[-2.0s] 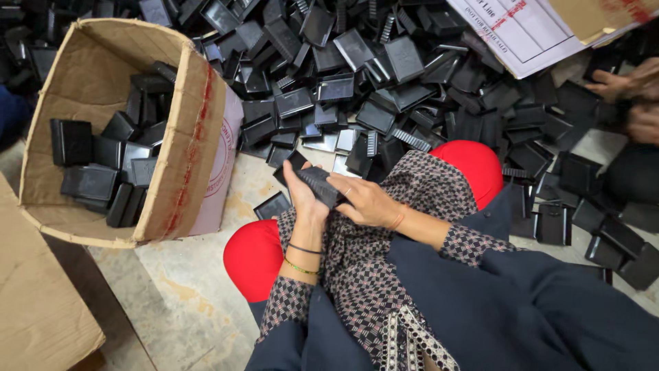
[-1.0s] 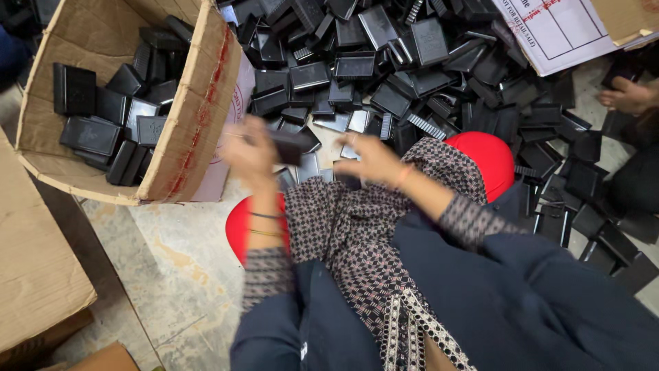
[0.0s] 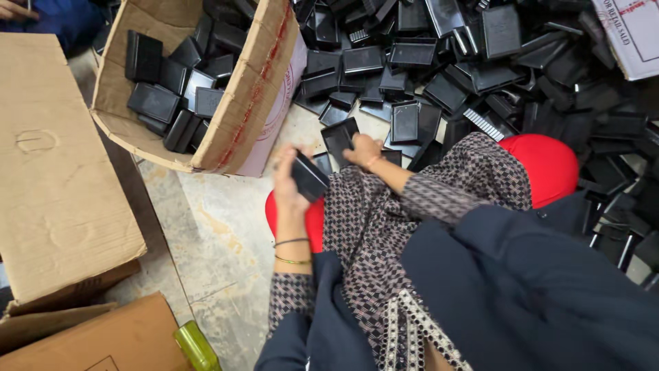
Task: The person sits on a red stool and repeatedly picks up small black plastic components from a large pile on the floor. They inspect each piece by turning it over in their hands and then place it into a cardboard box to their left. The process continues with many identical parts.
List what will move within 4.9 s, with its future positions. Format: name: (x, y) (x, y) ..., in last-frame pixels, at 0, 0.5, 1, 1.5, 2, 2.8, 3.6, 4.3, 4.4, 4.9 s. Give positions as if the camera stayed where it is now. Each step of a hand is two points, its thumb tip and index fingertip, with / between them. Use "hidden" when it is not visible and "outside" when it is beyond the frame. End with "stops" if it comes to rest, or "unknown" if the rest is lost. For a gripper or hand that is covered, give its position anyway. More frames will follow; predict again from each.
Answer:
black plastic case: (308, 176) (386, 127) (370, 138) (345, 131) (147, 98) hidden hidden hidden hidden hidden
black plastic case half: (340, 140) (334, 137) (334, 137) (339, 135) (344, 133) (324, 152) (340, 153) (334, 132) (334, 129) (327, 123)
black plastic case tray: (362, 59) (362, 59) (362, 59) (362, 59) (362, 59) (362, 59) (354, 61) (338, 131) (337, 130) (321, 125)
left hand: (293, 150)/(295, 143) (364, 114)/(374, 103) (366, 123)/(353, 101) (348, 124)/(334, 95) (173, 86)/(123, 104) (302, 131)/(303, 133) (323, 124)/(330, 128) (304, 122)/(332, 109) (308, 119)/(331, 106) (318, 115)/(315, 94)
right hand: (343, 153)/(355, 141) (390, 148)/(397, 121) (374, 170)/(377, 133) (365, 139)/(358, 127) (319, 152)/(320, 151) (390, 120)/(392, 122) (372, 77)/(360, 55) (344, 143)/(345, 125) (341, 144)/(343, 125) (342, 121)/(344, 100)

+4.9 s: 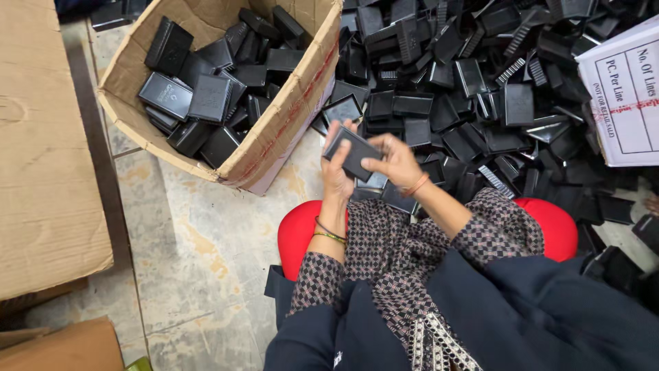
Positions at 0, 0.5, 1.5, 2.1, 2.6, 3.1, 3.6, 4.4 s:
black plastic case half: (352, 153) (251, 18) stops
black plastic case: hidden hidden (349, 168) (353, 156) (362, 157) (353, 159) (276, 35) (276, 35)
left hand: (340, 143)/(335, 122) (307, 146)/(321, 143) (356, 153)/(347, 145) (344, 142)/(354, 131) (334, 139)/(353, 127) (343, 145)/(343, 125) (311, 143)/(333, 142) (363, 153)/(365, 155)
right hand: (364, 154)/(367, 134) (345, 128)/(349, 107) (424, 136)/(432, 125) (358, 170)/(363, 144) (361, 171)/(362, 147) (365, 163)/(367, 150) (355, 127)/(376, 115) (450, 115)/(469, 87)

